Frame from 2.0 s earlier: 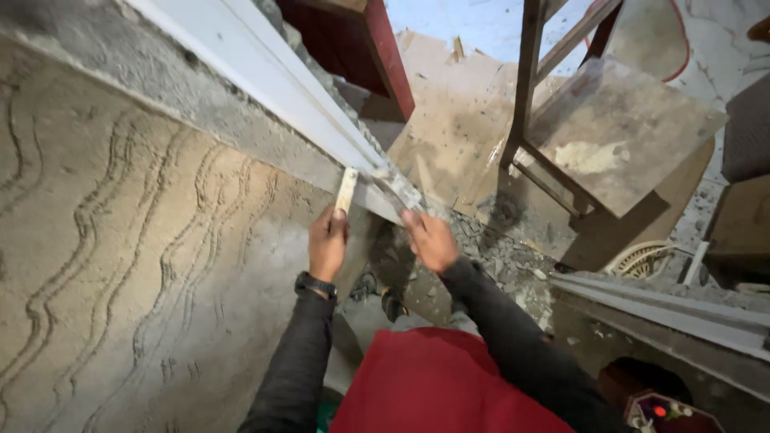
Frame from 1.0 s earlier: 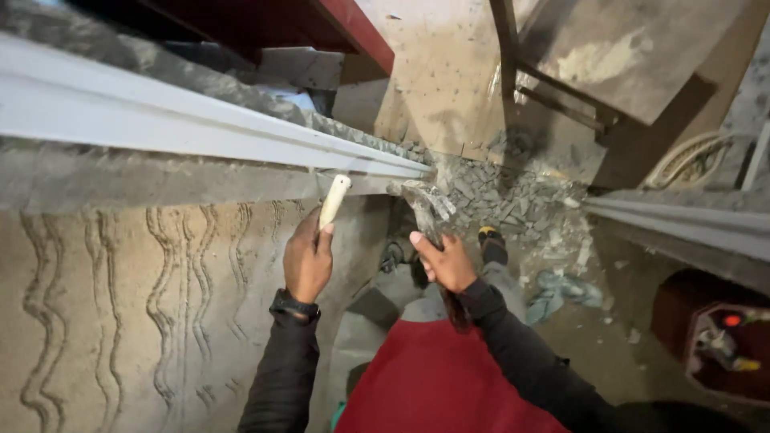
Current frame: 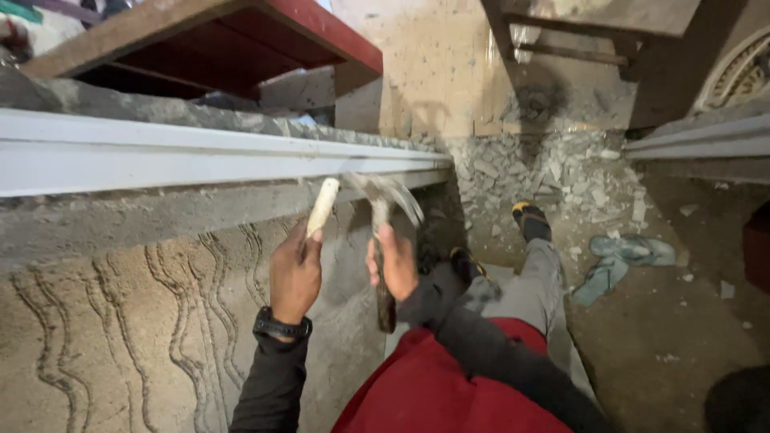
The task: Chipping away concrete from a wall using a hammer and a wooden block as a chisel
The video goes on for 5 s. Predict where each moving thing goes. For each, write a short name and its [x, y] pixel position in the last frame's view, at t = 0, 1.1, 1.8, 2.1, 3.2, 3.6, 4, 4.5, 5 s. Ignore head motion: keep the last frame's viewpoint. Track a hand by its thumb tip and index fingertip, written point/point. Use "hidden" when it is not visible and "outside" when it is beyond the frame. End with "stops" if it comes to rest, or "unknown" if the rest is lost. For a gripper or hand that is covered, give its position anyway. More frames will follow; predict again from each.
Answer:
claw hammer: [383, 229] [438, 233] [426, 229] [396, 230] [399, 247] [407, 249] [325, 223] [354, 189] [428, 238]
cream-handled chisel tool: [321, 208] [391, 263] [317, 210] [319, 210] [356, 218] [275, 201] [277, 217] [344, 241] [324, 203]
left hand: [318, 235]/[319, 219] [377, 288]/[383, 268] [317, 237]/[315, 221] [314, 236]/[312, 219] [340, 221]/[355, 216] [264, 219]/[290, 229] [265, 224]/[282, 227] [326, 226]/[350, 244] [322, 228]/[319, 210]
right hand: [387, 223]/[371, 268] [412, 247]/[407, 234] [408, 228]/[407, 248] [386, 227]/[376, 262] [396, 228]/[390, 266] [401, 245]/[400, 264] [322, 250]/[333, 244] [340, 207]/[372, 209] [405, 230]/[416, 246]

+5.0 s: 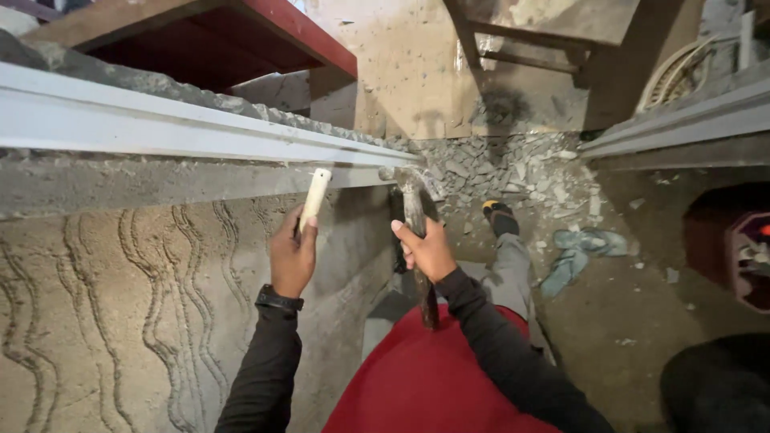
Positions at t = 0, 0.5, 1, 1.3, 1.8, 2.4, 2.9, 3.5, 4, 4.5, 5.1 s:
claw hammer: [416, 231] [405, 216] [410, 220] [366, 222] [399, 225] [396, 217] [373, 222] [399, 220] [398, 219] [405, 215] [369, 232]
cream-handled chisel tool: [314, 198] [320, 192] [319, 188] [320, 189] [328, 191] [326, 188] [324, 189] [332, 192] [325, 194] [323, 197] [321, 200]
left hand: [313, 222]/[309, 206] [311, 215]/[315, 205] [311, 212]/[315, 200] [314, 213]/[314, 204] [325, 210]/[322, 200] [323, 213]/[323, 200] [321, 214]/[314, 198] [328, 219]/[327, 202] [324, 218]/[315, 205] stops
right hand: [394, 224]/[405, 240] [408, 214]/[390, 239] [419, 209]/[383, 233] [359, 214]/[357, 246] [394, 215]/[387, 243] [393, 210]/[378, 232] [369, 201]/[363, 235] [398, 204]/[387, 236] [399, 203]/[387, 235] [410, 208]/[387, 231] [365, 214]/[359, 250]

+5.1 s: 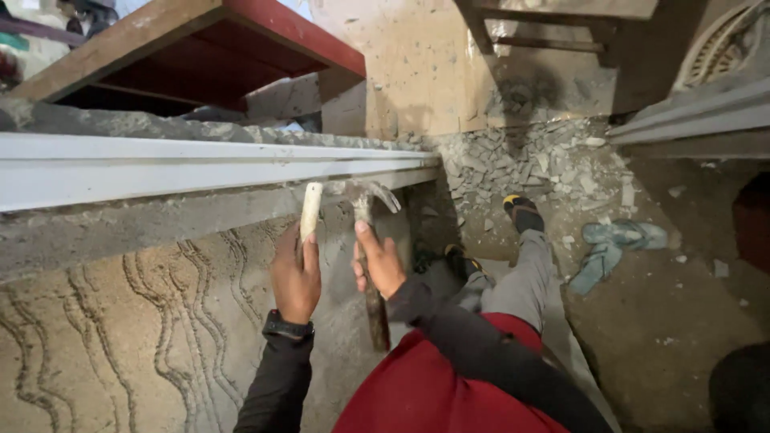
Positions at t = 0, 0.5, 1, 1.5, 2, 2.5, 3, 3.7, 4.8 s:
claw hammer: [366, 241] [433, 273] [487, 258] [392, 281] [327, 254] [341, 211] [334, 223] [350, 212] [368, 197]
cream-handled chisel tool: [310, 210] [291, 247] [381, 259] [350, 349] [275, 319] [252, 301] [265, 252] [356, 247] [330, 267]
left hand: [311, 235]/[303, 219] [290, 276]/[293, 266] [393, 290]/[391, 278] [351, 383]/[356, 352] [280, 347]/[296, 325] [259, 327]/[259, 304] [281, 277]/[261, 266] [361, 278]/[354, 260] [340, 291]/[328, 274]
right hand: [360, 222]/[357, 260] [406, 259]/[417, 272] [455, 247]/[464, 245] [381, 310]/[385, 299] [321, 293]/[329, 272] [337, 258]/[351, 246] [341, 254]/[361, 256] [355, 212]/[385, 236] [372, 202]/[412, 216]

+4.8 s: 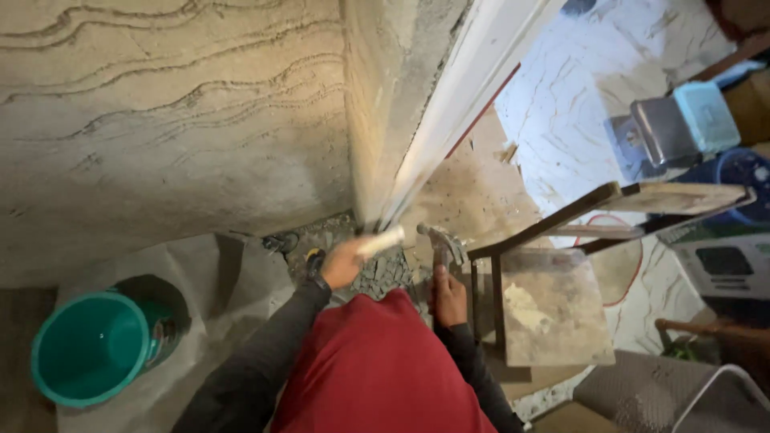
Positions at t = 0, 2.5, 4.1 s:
claw hammer: [439, 262] [400, 259] [400, 271]
cream-handled chisel tool: [380, 243] [367, 276] hidden
left hand: [364, 255]/[371, 241] [359, 281]/[371, 271] unknown
right hand: [441, 269]/[433, 292] [383, 272]/[386, 267] [391, 277]/[397, 272]

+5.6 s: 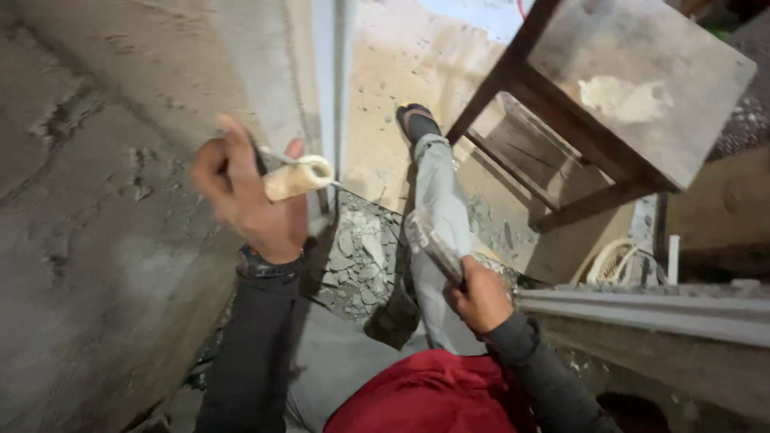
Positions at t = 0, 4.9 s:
claw hammer: [443, 259] [392, 168]
cream-handled chisel tool: [297, 178] [329, 315]
left hand: [301, 138]/[234, 124] [339, 334]/[320, 324]
right hand: [452, 292]/[463, 282] [426, 214]/[406, 194]

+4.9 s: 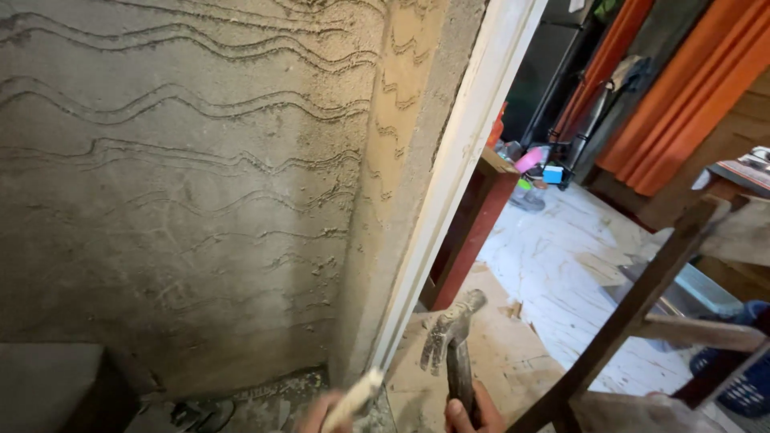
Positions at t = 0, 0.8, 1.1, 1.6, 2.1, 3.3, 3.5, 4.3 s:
claw hammer: [457, 361] [511, 404] [493, 376] [450, 278] [480, 338] [542, 327] [509, 306] [494, 344]
cream-handled chisel tool: [354, 399] [425, 206] [426, 206] [421, 196] [421, 200] [443, 305] [441, 221] [427, 200]
left hand: [345, 419]/[345, 397] [395, 213]/[396, 197] [393, 217]/[399, 195] [391, 214]/[386, 202] [387, 215]/[397, 191] [408, 305]/[419, 286] [406, 226]/[410, 213] [401, 216]/[405, 195]
right hand: [455, 403]/[453, 385] outside [480, 404]/[456, 397] [440, 302]/[413, 319] [461, 355]/[435, 320] [466, 319]/[464, 289] [471, 330]/[458, 296] [483, 369]/[454, 324]

